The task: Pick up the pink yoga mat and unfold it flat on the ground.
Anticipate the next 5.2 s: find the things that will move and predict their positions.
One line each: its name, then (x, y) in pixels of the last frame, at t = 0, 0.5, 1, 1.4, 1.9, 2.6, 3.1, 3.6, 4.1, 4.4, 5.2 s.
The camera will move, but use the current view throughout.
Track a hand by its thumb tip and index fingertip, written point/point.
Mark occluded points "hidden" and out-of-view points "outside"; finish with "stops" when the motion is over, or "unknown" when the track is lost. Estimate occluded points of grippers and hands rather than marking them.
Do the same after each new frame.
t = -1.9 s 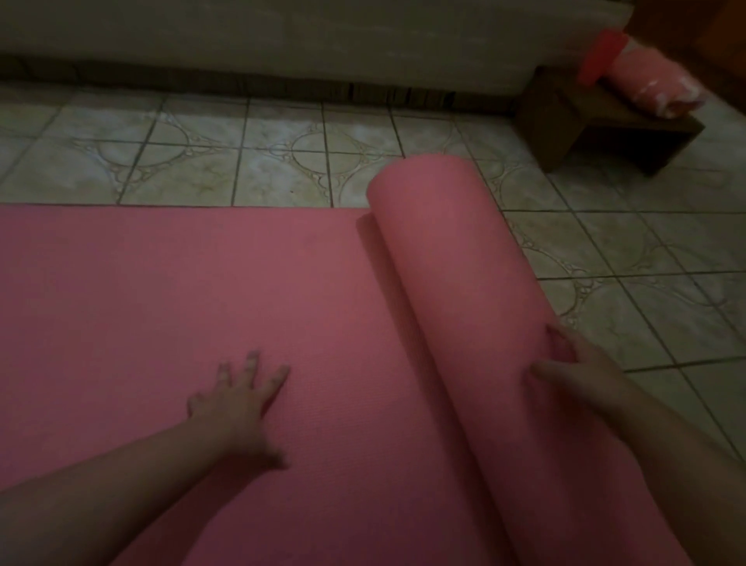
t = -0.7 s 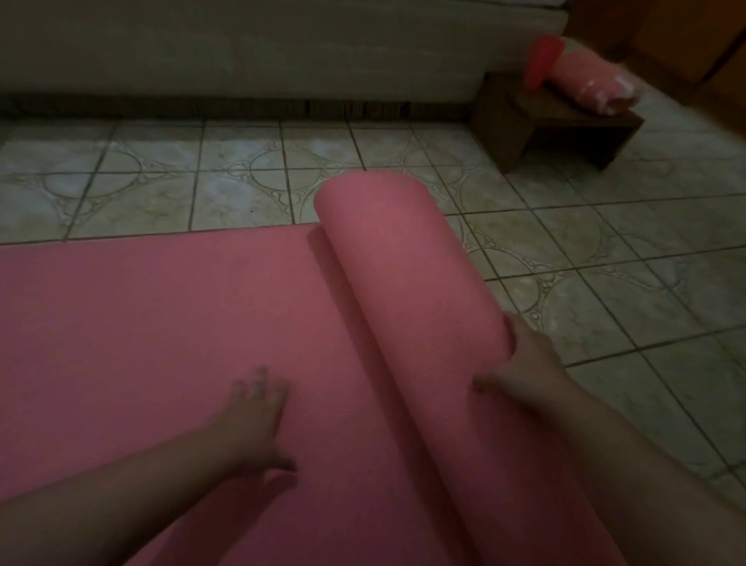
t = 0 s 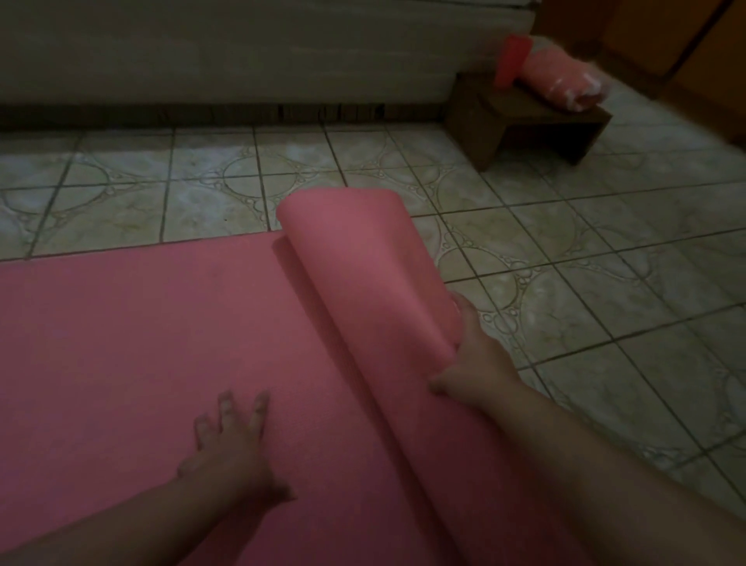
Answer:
pink yoga mat: (274, 385) (283, 386) (273, 387) (279, 383) (319, 377) (348, 362) (348, 366) (359, 356) (378, 360) (359, 367) (289, 387)
left hand: (302, 490)/(259, 385) (274, 496)/(232, 393) (273, 495)/(233, 392) (302, 473)/(254, 392) (401, 479)/(349, 381) (378, 479)/(323, 392) (379, 478)/(323, 392) (378, 478)/(322, 389) (377, 475)/(322, 389) (377, 476)/(326, 392) (258, 486)/(204, 400)
right hand: (430, 387)/(460, 289) (469, 365)/(503, 310) (403, 413)/(443, 326) (439, 388)/(498, 312) (449, 401)/(470, 326) (530, 350)/(563, 304) (489, 423)/(505, 354) (567, 370)/(564, 365) (607, 344)/(607, 305) (385, 412)/(400, 369) (376, 455)/(407, 374)

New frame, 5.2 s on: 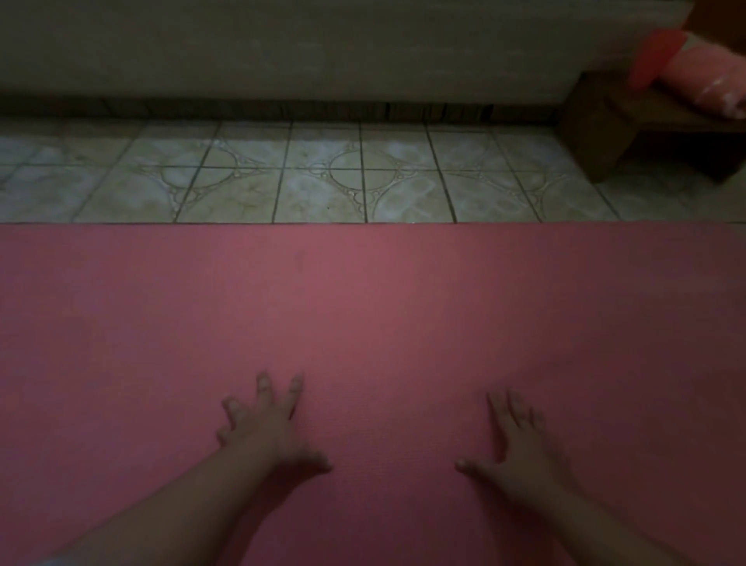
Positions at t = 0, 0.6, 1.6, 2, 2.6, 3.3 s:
left hand: (337, 460)/(298, 369) (340, 445)/(269, 378) (326, 432)/(260, 370) (342, 431)/(302, 362) (346, 436)/(305, 364) (352, 448)/(312, 367)
right hand: (453, 460)/(493, 385) (461, 462)/(506, 381) (446, 458)/(488, 377) (425, 416)/(466, 360) (456, 405)/(500, 360) (468, 419)/(513, 370)

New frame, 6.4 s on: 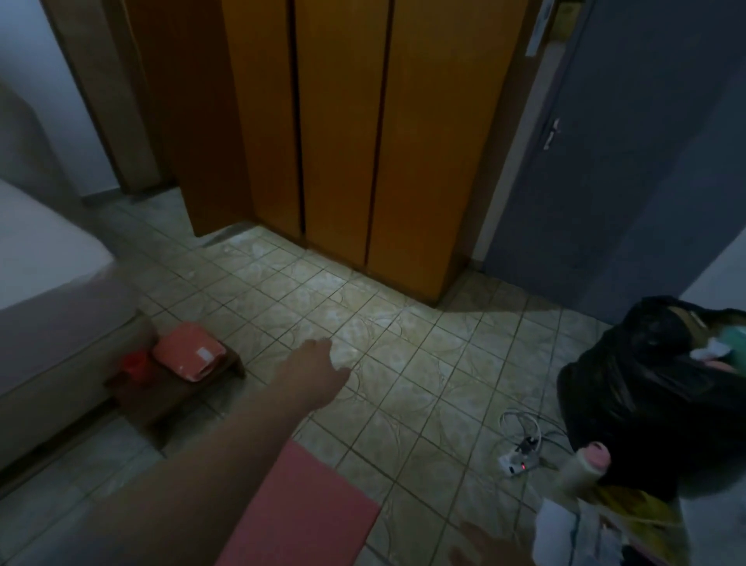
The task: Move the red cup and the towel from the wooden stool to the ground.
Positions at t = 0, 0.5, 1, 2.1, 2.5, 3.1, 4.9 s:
left hand: (349, 364)/(327, 337) (363, 338)/(335, 325) (323, 290)/(300, 280) (223, 278)/(198, 282) (178, 309)/(154, 315) (192, 342)/(160, 349) unknown
right hand: (443, 491)/(463, 476) (405, 280)/(407, 274) (332, 211)/(331, 210) (194, 221)/(189, 223) (186, 282)/(176, 272) (187, 344)/(184, 327) unknown

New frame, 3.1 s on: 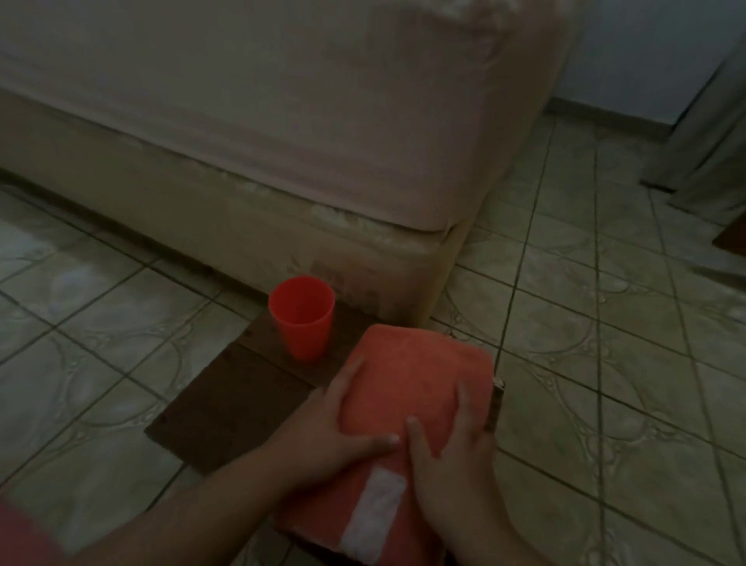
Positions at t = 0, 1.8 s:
folded coral towel: (396, 426) (433, 389)

